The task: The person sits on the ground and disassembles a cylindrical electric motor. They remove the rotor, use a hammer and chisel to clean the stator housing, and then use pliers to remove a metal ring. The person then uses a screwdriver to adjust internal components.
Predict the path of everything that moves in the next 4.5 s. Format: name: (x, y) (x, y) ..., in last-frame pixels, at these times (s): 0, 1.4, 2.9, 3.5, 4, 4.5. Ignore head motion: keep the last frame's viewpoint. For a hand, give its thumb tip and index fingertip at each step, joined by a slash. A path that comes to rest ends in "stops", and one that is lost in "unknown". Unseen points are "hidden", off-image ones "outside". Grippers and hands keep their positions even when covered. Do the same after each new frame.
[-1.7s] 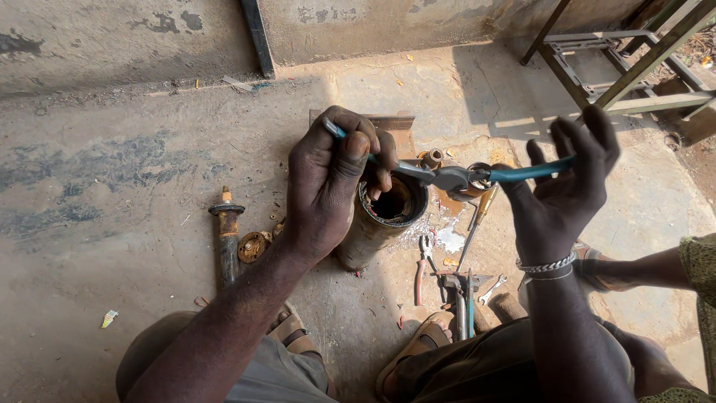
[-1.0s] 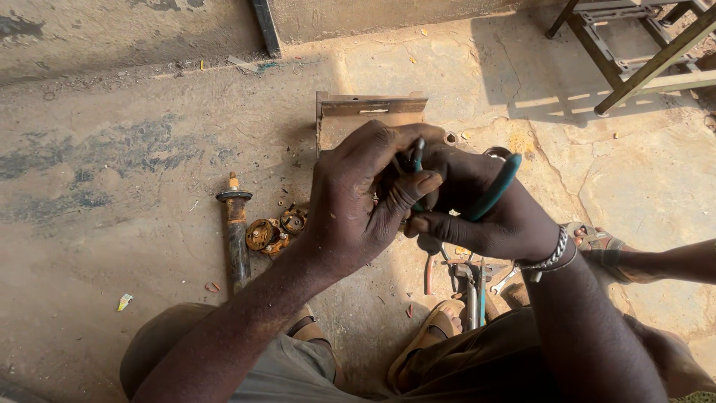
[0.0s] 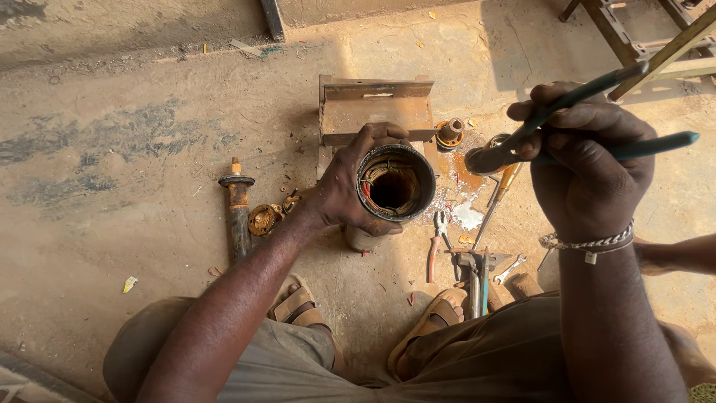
teal-handled cutting pliers: (548, 129) (411, 158) (414, 149) (404, 141) (452, 141) (532, 124)
left hand: (403, 227)/(399, 133) (384, 146)/(383, 125) (388, 148)/(393, 122) (394, 143)/(393, 124) (391, 177)/(367, 138) (387, 166)/(395, 139)
right hand: (565, 135)/(563, 122) (453, 137)/(456, 160) (412, 132)/(427, 160) (427, 165)/(380, 116) (485, 149)/(447, 139) (526, 98)/(547, 97)

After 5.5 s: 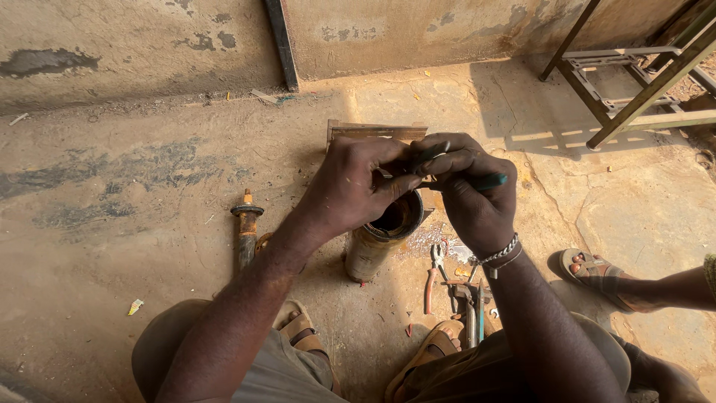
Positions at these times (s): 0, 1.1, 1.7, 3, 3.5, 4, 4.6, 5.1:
teal-handled cutting pliers: (442, 177) (403, 184) (410, 177) (434, 185) (427, 185) (423, 183) (421, 183) (424, 192)
left hand: (414, 186)/(408, 165) (381, 189)/(378, 178) (383, 183)/(388, 148) (382, 187)/(378, 187) (379, 192)/(375, 183) (382, 190)/(373, 183) (369, 173)/(361, 159) (436, 247)/(352, 187)
right hand: (442, 173)/(435, 174) (421, 180)/(432, 196) (412, 172)/(403, 142) (408, 187)/(408, 174) (408, 187)/(401, 187) (404, 183)/(399, 187) (402, 180)/(397, 185) (408, 186)/(403, 183)

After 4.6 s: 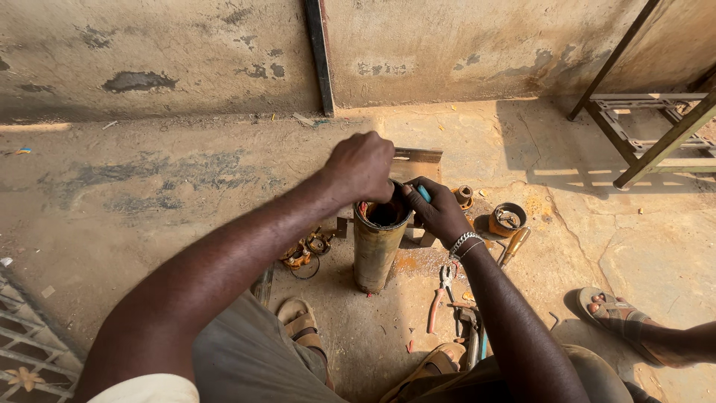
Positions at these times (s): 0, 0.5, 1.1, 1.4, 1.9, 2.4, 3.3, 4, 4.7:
teal-handled cutting pliers: (423, 195) (424, 202) (443, 218) (487, 175) (443, 157) (408, 165) (407, 170) (407, 177) (428, 170)
cylindrical metal motor housing: (378, 237) (383, 223) (375, 225) (382, 220) (389, 216) (392, 211) (378, 220) (378, 220) (367, 217)
left hand: (376, 181)/(370, 168) (429, 251)/(357, 189) (385, 253)/(382, 178) (371, 253)/(376, 196) (368, 226)/(380, 205) (381, 233)/(379, 211) (394, 167)/(385, 165) (401, 177)/(393, 168) (391, 200)/(377, 174)
right hand: (405, 189)/(402, 196) (408, 195)/(406, 193) (427, 204)/(435, 197) (476, 163)/(492, 161) (451, 163)/(442, 150) (418, 180)/(414, 178) (434, 153)/(446, 164) (429, 157)/(445, 174) (446, 169)/(428, 173)

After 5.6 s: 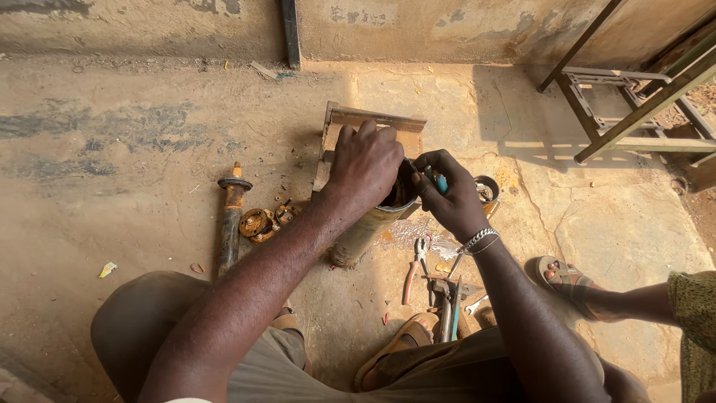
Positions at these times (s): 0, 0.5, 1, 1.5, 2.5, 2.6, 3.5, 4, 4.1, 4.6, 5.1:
teal-handled cutting pliers: (439, 184) (429, 181) (426, 181) (425, 179) (423, 181) (422, 185) (443, 196) (448, 189) (457, 187) (503, 158) (457, 127)
cylindrical metal motor housing: (375, 215) (370, 216) (372, 216) (370, 217) (371, 212) (372, 212) (378, 199) stops
left hand: (382, 164)/(385, 161) (389, 160)/(395, 153) (393, 139)/(383, 147) (367, 171)/(374, 166) (361, 178)/(358, 161) (361, 171)/(352, 139) (370, 219)/(392, 148) (390, 215)/(371, 136) (407, 212)/(365, 144) (398, 213)/(387, 147) (385, 225)/(372, 173)
right hand: (413, 179)/(416, 168) (408, 178)/(412, 167) (407, 177)/(410, 167) (405, 176)/(409, 166) (404, 175)/(406, 158) (404, 176)/(399, 151) (419, 202)/(416, 180) (433, 193)/(444, 171) (440, 182)/(457, 162) (490, 143)/(507, 146) (458, 139)/(459, 103)

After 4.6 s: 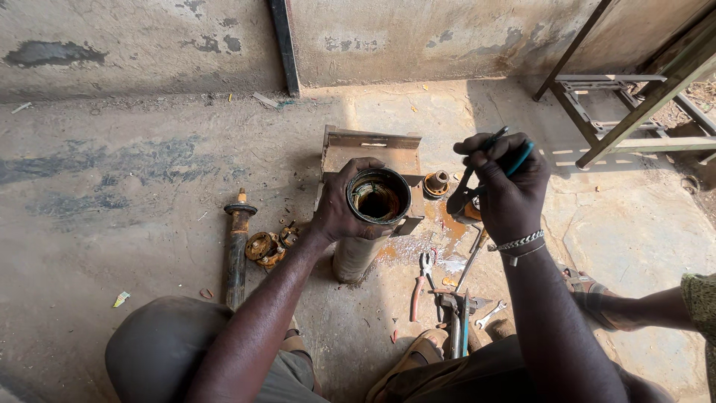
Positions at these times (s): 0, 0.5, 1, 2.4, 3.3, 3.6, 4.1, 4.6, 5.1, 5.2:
teal-handled cutting pliers: (490, 170) (438, 145) (395, 153) (400, 148) (395, 168) (410, 164) (425, 166) (473, 143) (418, 196) (419, 200)
left hand: (395, 229)/(380, 166) (384, 242)/(367, 192) (383, 238)/(376, 201) (380, 144)/(376, 113) (382, 98)/(378, 115) (405, 102)/(397, 115) (437, 128)/(425, 64) (385, 194)/(377, 169) (405, 238)/(370, 205) (401, 242)/(370, 210)
right hand: (477, 156)/(493, 159) (441, 156)/(437, 123) (411, 166)/(403, 147) (418, 169)/(409, 156) (475, 116)/(444, 140) (464, 113)/(440, 141) (449, 136)/(427, 102) (498, 107)/(474, 111) (395, 187)/(390, 189) (397, 188)/(391, 190)

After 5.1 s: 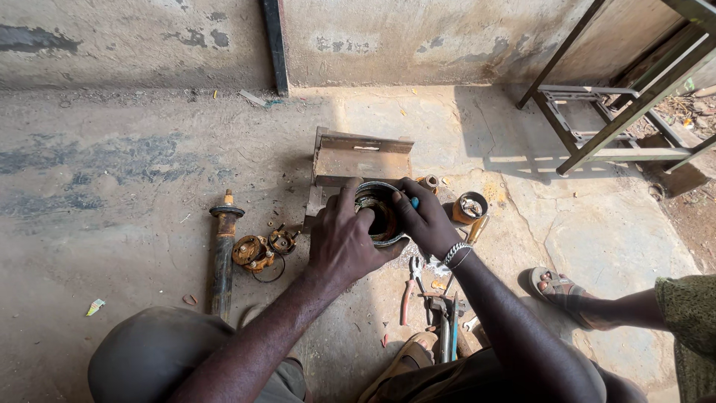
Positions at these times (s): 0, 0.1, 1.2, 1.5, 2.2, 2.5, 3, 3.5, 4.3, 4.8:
teal-handled cutting pliers: (415, 204) (416, 208) (458, 190) (423, 173) (408, 173) (406, 166) (403, 151) (487, 150) (428, 207) (427, 209)
cylindrical metal motor housing: (378, 218) (379, 223) (379, 233) (376, 220) (376, 220) (376, 220) (376, 220) (377, 221) (374, 228) (370, 232)
left hand: (403, 246)/(367, 212) (398, 250)/(367, 217) (425, 203)/(424, 178) (412, 154)/(404, 145) (394, 150)/(390, 149) (393, 152)/(390, 147) (394, 164)/(388, 149) (384, 194)/(383, 182) (372, 189)/(376, 184) (359, 192)/(361, 187)
right hand: (393, 195)/(387, 196) (395, 196)/(388, 197) (458, 155)/(468, 152) (439, 155)/(432, 131) (425, 155)/(414, 151) (411, 140)/(397, 129) (421, 153)/(395, 123) (454, 150)/(459, 135) (404, 202)/(402, 184) (403, 201)/(403, 182)

